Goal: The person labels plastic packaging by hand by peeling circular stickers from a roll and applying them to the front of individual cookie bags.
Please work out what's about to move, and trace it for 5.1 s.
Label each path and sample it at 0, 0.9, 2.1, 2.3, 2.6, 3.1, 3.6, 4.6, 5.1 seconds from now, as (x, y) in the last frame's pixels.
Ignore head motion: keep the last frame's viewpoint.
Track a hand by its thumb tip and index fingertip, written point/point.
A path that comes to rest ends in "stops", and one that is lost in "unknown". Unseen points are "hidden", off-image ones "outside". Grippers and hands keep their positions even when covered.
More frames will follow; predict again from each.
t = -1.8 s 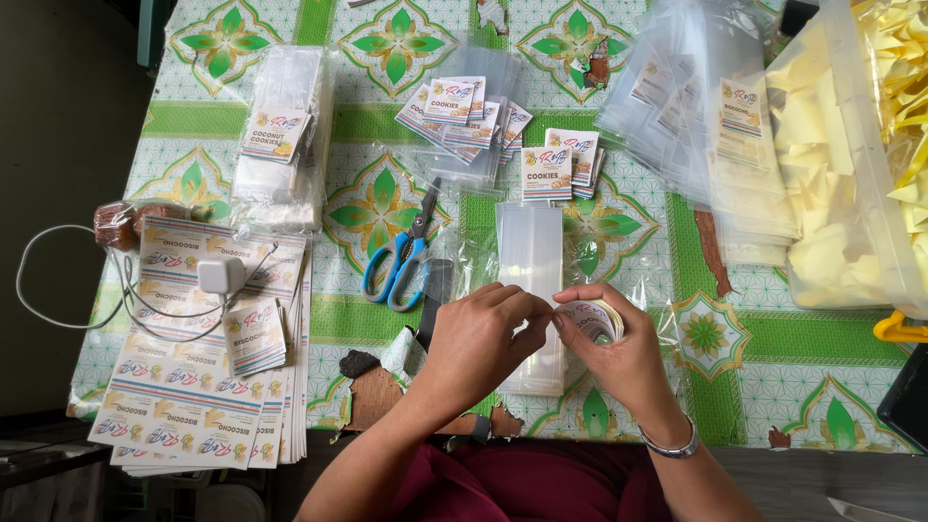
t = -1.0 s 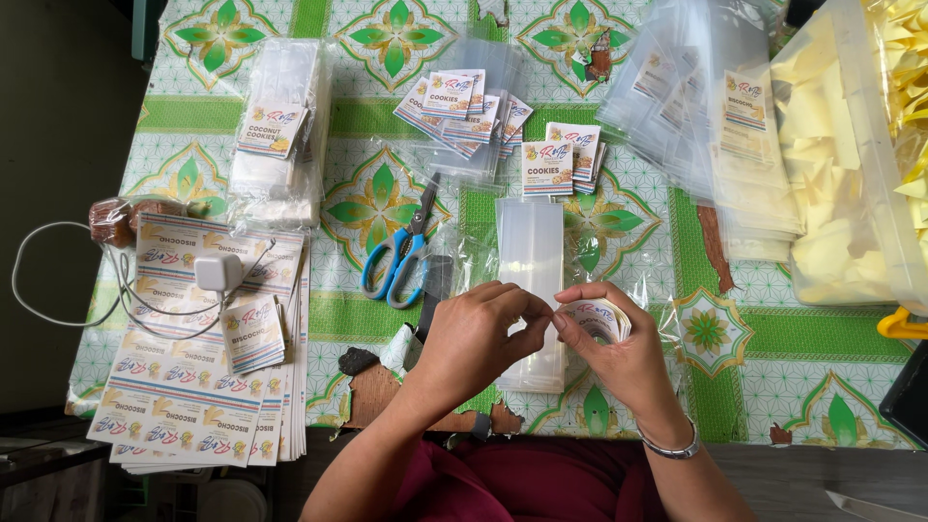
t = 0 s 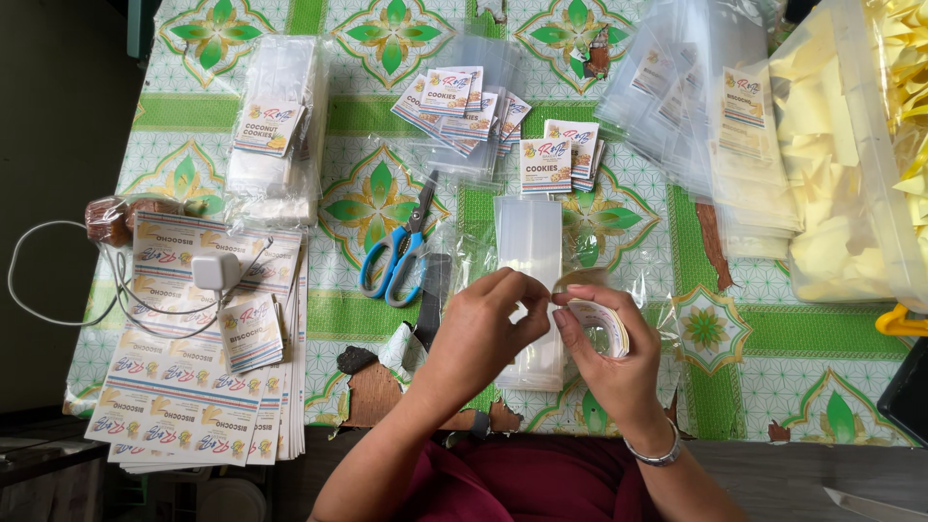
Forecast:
curled stack of cookie labels: (602, 328) (653, 314) (605, 312) (601, 310) (588, 316) (586, 317) (587, 312) (630, 303) (616, 333)
printed cookies sticker: (580, 280) (584, 292) (545, 292) (539, 295) (535, 299) (533, 301) (532, 298) (447, 113) (453, 83)
clear plastic cookie bag: (528, 290) (528, 290) (528, 290) (528, 290) (528, 290) (528, 290) (528, 290) (450, 108) (459, 82)
bunch of yellow sticker backing papers: hidden (456, 325) (472, 362) (474, 361) hidden hidden hidden hidden hidden
left hand: (543, 310)/(536, 299) (508, 319)/(492, 269) (518, 302)/(514, 291) (516, 306)/(510, 295) (513, 304)/(504, 298) (512, 308)/(497, 289) (523, 271)/(493, 254) (428, 124)/(400, 117) (585, 333)/(570, 310)
right hand: (559, 320)/(575, 293) (612, 310)/(624, 287) (568, 308)/(579, 288) (564, 307)/(577, 287) (556, 319)/(573, 295) (552, 320)/(563, 290) (549, 322)/(553, 286) (608, 294)/(602, 282) (579, 337)/(585, 312)

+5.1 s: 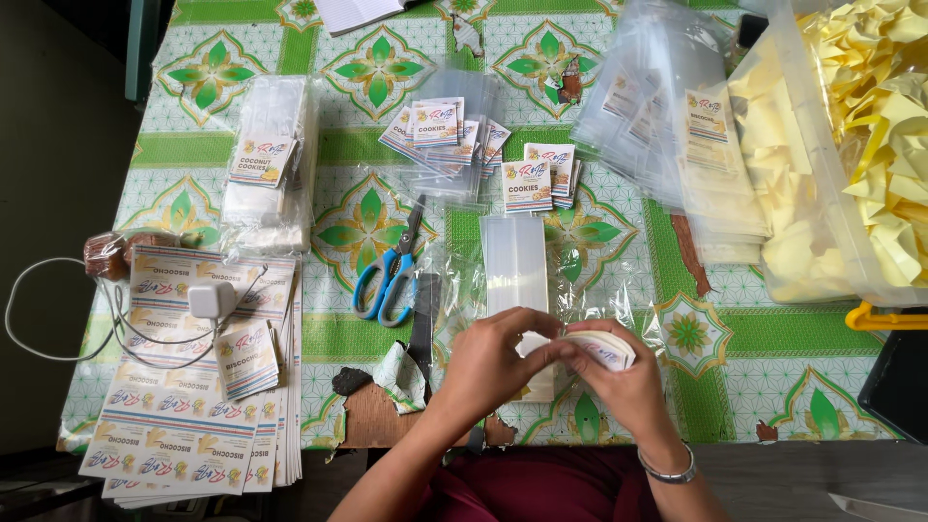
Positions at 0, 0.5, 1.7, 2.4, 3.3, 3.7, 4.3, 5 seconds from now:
curled stack of cookie labels: (600, 349) (582, 351) (580, 342) (592, 349) (629, 332) (610, 329) (576, 328) (568, 330)
printed cookies sticker: hidden hidden hidden (565, 312) (568, 315) (545, 326) (524, 323) (519, 322)
bunch of yellow sticker backing papers: hidden hidden hidden hidden (466, 344) (469, 356) (473, 370) hidden
left hand: (568, 350)/(555, 328) (549, 346)/(543, 339) (535, 349)/(531, 343) (525, 338)/(522, 330) (514, 359)/(491, 323) (516, 327)/(505, 322) (503, 321)/(489, 321) (498, 293)/(474, 283)
right hand: (566, 355)/(570, 331) (552, 355)/(552, 325) (545, 347)/(550, 320) (551, 345)/(571, 313) (596, 328)/(609, 303) (572, 332)/(589, 304) (544, 328)/(563, 305) (537, 335)/(533, 309)

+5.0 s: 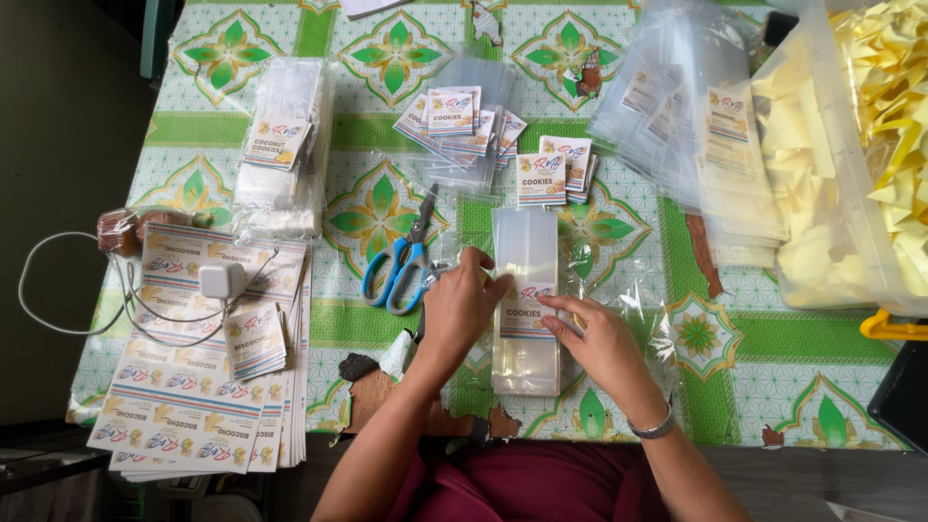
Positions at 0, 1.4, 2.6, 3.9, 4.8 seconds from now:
curled stack of cookie labels: (577, 320) (587, 315) (593, 320) (585, 351) (586, 338)
printed cookies sticker: (528, 310) (526, 311) (450, 117) stops
clear plastic cookie bag: (525, 302) (533, 298) (454, 111) stops
bunch of yellow sticker backing papers: hidden (462, 318) (455, 353) (518, 345) (492, 366)
left hand: (507, 280)/(483, 269) (504, 303)/(490, 297) (510, 316)/(485, 286) (552, 343)/(547, 333) (547, 333)/(541, 331)
right hand: (545, 324)/(542, 299) (557, 319)/(569, 291) (571, 317)/(573, 293) (554, 355)/(557, 322) (554, 336)/(554, 314)

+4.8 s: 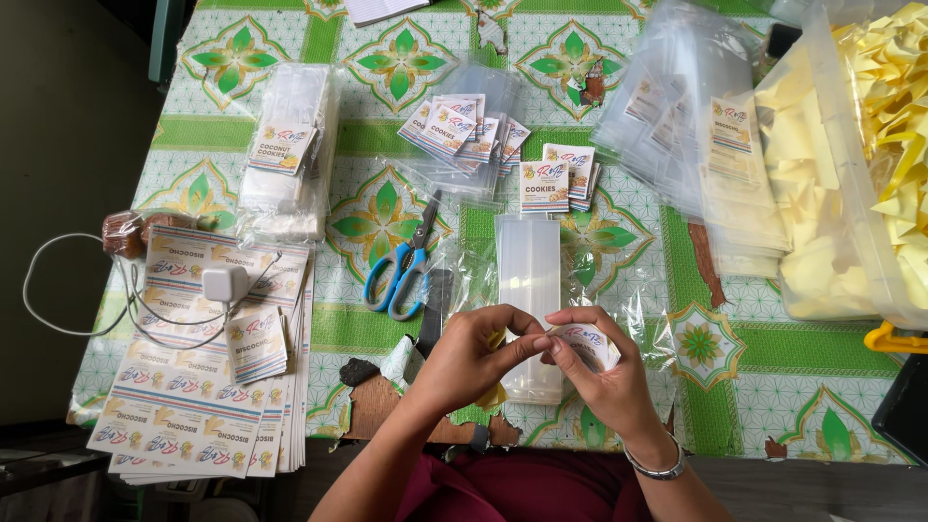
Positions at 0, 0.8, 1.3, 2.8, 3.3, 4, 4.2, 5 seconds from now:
curled stack of cookie labels: (584, 347) (587, 349) (584, 344) (598, 345) (620, 340) (604, 355) (599, 359) (617, 340)
printed cookies sticker: hidden hidden hidden hidden (572, 344) (585, 332) (582, 336) (548, 339)
bunch of yellow sticker backing papers: (492, 374) hidden hidden hidden (511, 361) (525, 349) (521, 352) (472, 353)
left hand: (546, 342)/(540, 339) (536, 356)/(537, 345) (536, 351)/(532, 343) (545, 347)/(543, 337) (540, 346)/(533, 336) (552, 355)/(548, 342) (551, 353)/(549, 339) (460, 328)/(456, 330)
right hand: (553, 345)/(553, 322) (548, 353)/(553, 332) (546, 352)/(550, 329) (557, 345)/(560, 323) (580, 342)/(585, 313) (561, 354)/(582, 320) (559, 350)/(577, 324) (586, 339)/(592, 310)

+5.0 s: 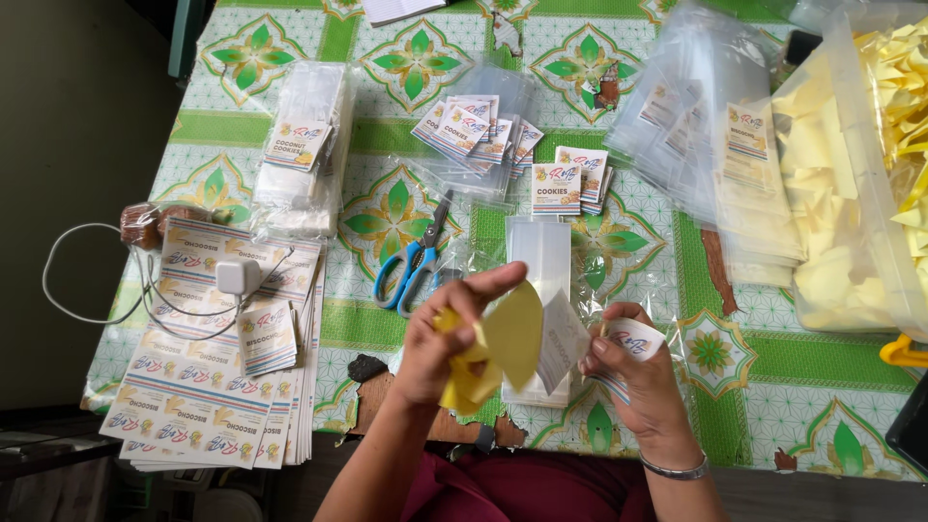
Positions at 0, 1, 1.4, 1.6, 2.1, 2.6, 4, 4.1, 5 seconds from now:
curled stack of cookie labels: (631, 344) (604, 331) (593, 331) (591, 331) (581, 336) hidden (613, 336) (618, 339) (598, 348)
printed cookies sticker: (561, 341) (546, 320) (542, 321) (541, 322) (534, 315) (536, 314) (476, 139) stops
clear plastic cookie bag: (541, 297) (541, 297) (541, 297) (541, 297) (541, 297) (538, 310) (479, 133) stops
bunch of yellow sticker backing papers: (486, 352) hidden hidden hidden hidden (472, 366) (468, 336) (491, 366) (518, 362)
left hand: (475, 328)/(470, 330) (523, 323)/(511, 321) (523, 329)/(508, 329) (521, 330)/(506, 332) (516, 293)/(493, 276) (528, 338)/(498, 314) (512, 275)/(510, 261) (539, 309)/(541, 297) (571, 344)/(555, 328)
right hand: (599, 342)/(606, 313) (567, 328)/(581, 311) (561, 331)/(576, 313) (558, 329)/(574, 312) (554, 333)/(550, 303) (553, 335)/(551, 301) (594, 326)/(584, 299) (597, 329)/(585, 304) (563, 355)/(569, 314)

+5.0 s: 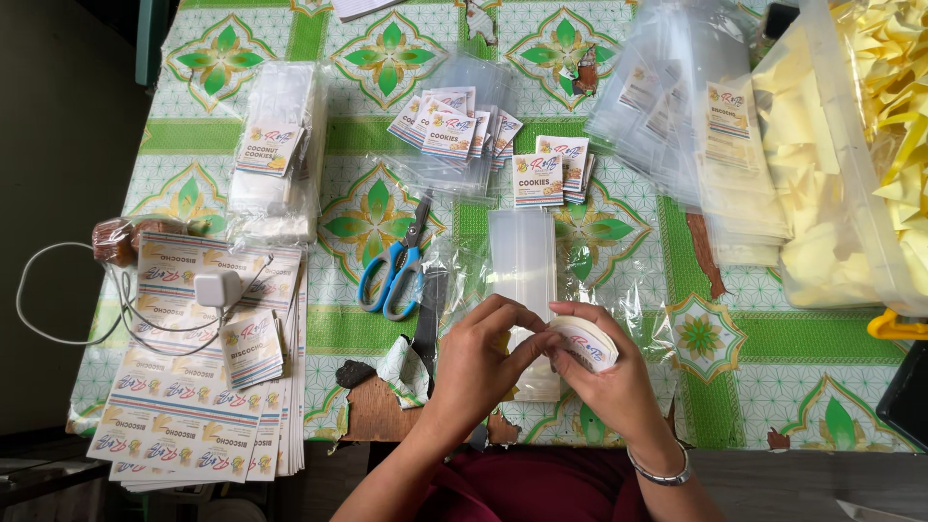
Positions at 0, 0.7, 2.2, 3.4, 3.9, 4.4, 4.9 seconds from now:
curled stack of cookie labels: (584, 344) (591, 347) (589, 354) (616, 334) (709, 356) (704, 365) (701, 361)
printed cookies sticker: hidden hidden (567, 328) (531, 327) (650, 354) (656, 370) (649, 363)
bunch of yellow sticker backing papers: (502, 362) (499, 377) hidden (471, 361) (607, 263) outside hidden
left hand: (555, 342)/(539, 326) (551, 349)/(541, 342) (545, 342)/(532, 332) (507, 318)/(500, 310) (672, 208)/(673, 204) outside unknown
right hand: (550, 352)/(554, 310) (560, 346)/(565, 317) (552, 347)/(570, 319) (585, 334)/(589, 306) (672, 356)/(689, 325) (671, 363)/(679, 340) (672, 356)/(677, 335)

